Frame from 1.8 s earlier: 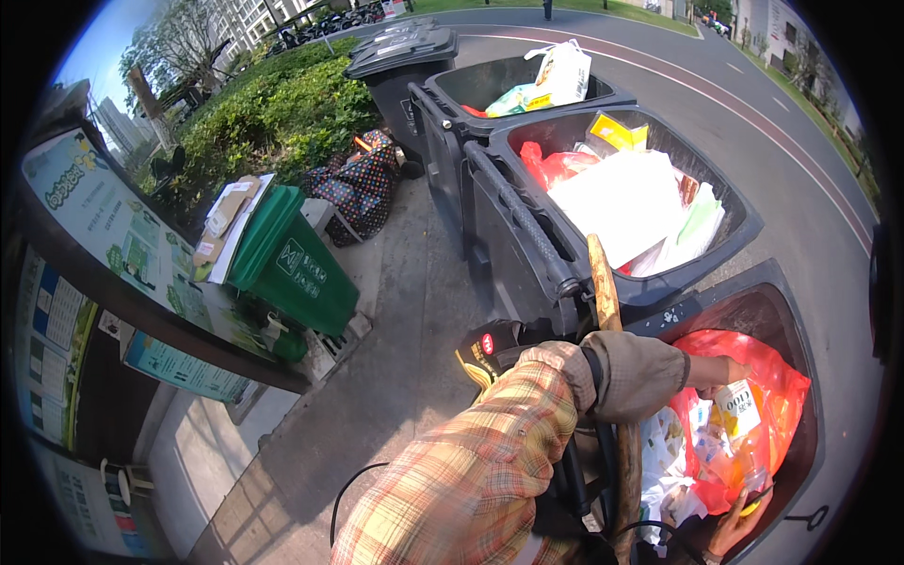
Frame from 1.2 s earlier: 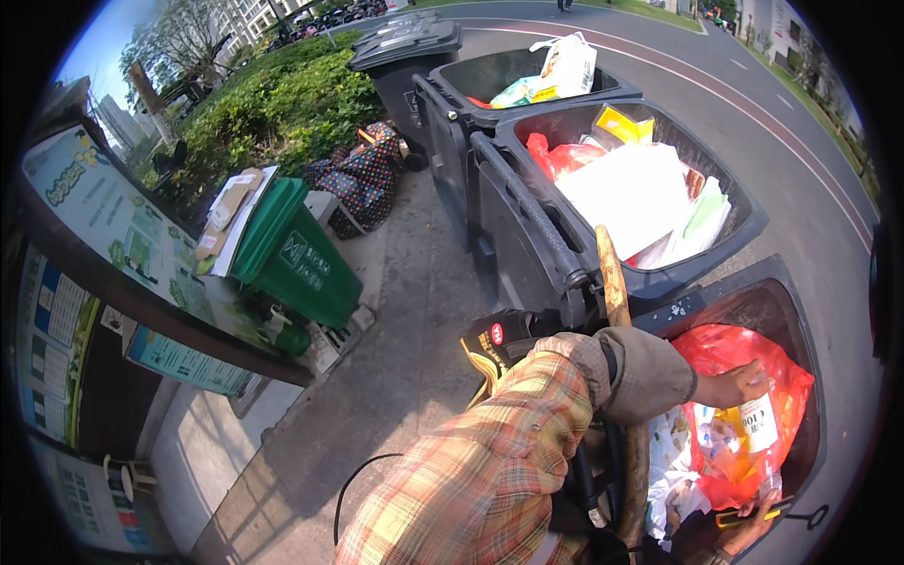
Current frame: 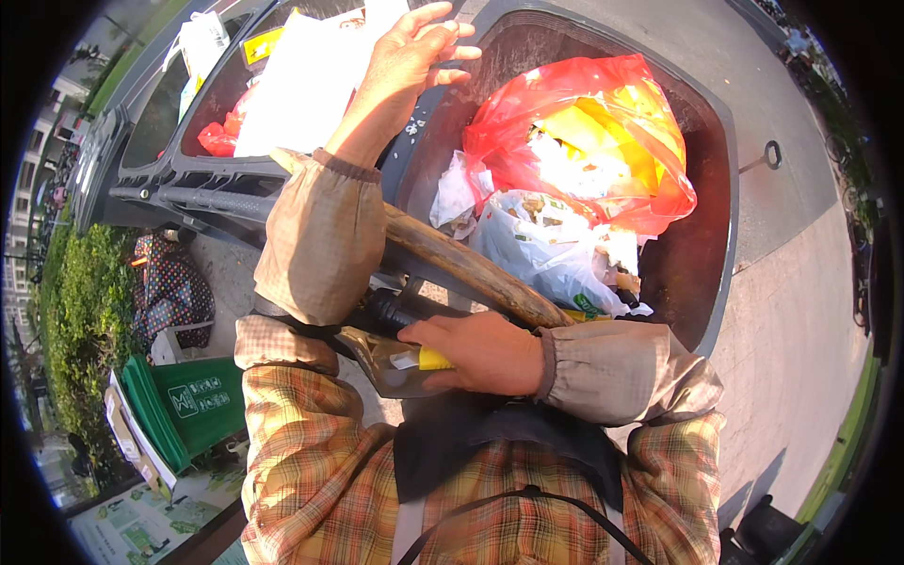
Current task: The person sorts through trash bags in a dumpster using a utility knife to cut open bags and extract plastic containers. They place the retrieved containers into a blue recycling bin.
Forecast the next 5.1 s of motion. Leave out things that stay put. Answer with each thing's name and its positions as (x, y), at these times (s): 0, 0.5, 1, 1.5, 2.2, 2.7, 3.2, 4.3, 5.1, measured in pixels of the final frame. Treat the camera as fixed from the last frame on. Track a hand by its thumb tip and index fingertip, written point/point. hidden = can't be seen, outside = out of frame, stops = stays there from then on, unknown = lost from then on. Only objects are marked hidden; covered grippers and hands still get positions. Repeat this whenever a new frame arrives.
yellow and black utility knife: (431, 359) (674, 187) (601, 222) (596, 230) hidden hidden hidden (715, 202) (538, 176)
red plastic trash bag: (586, 141) (593, 127) (600, 148) (592, 153) (581, 133) (588, 139) (583, 133) (564, 131) (564, 131)
clear plastic bottle with blue cap: hidden hidden hidden (496, 150) hidden hidden hidden (630, 202) hidden
left hand: (454, 23)/(452, 8) (506, 174)/(538, 153) (466, 204)/(469, 202) (470, 167)/(467, 160) (470, 153)/(470, 152) (480, 152)/(472, 147) (477, 135)/(464, 131) (509, 87)/(509, 64) (446, 77)/(452, 69)
right hand: (440, 379)/(428, 344) (650, 176)/(650, 169) (598, 228)/(602, 207) (599, 246)/(603, 224) (489, 173)/(485, 166) (480, 174)/(477, 173) (510, 161)/(495, 136) (736, 165)/(719, 149) (514, 195)/(506, 196)

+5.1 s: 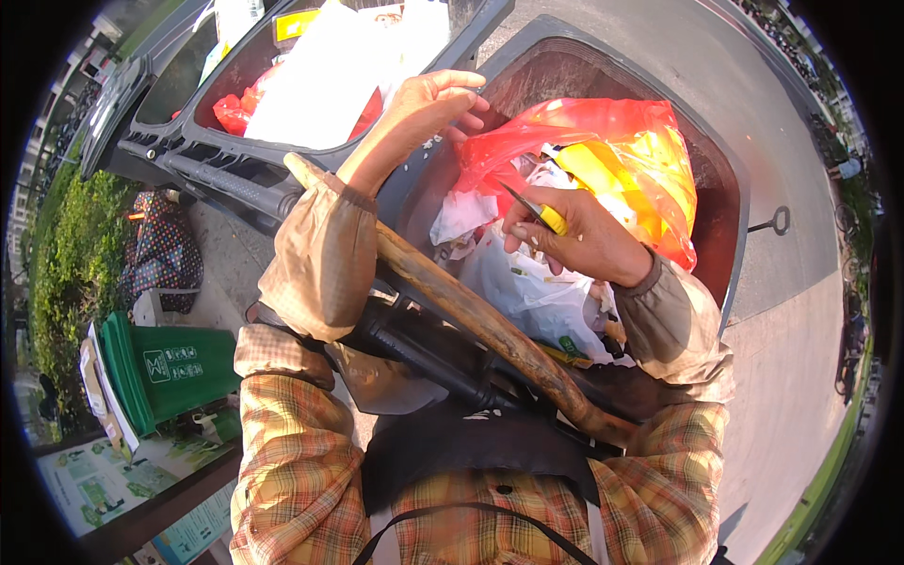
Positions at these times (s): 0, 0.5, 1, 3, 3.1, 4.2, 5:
yellow and black utility knife: (545, 216) hidden hidden (556, 265) (575, 232) hidden (690, 227)
left hand: (472, 97)/(479, 89) (485, 192)/(500, 163) (489, 188)/(498, 171) (484, 171)/(494, 161) (484, 180)/(494, 168) (464, 152)/(470, 145) (568, 214)/(548, 128)
right hand: (518, 232)/(510, 231) (588, 121)/(586, 118) (567, 150)/(575, 142) (520, 252)/(515, 262) (546, 205)/(533, 217) (510, 195)/(495, 182) (706, 163)/(697, 160)

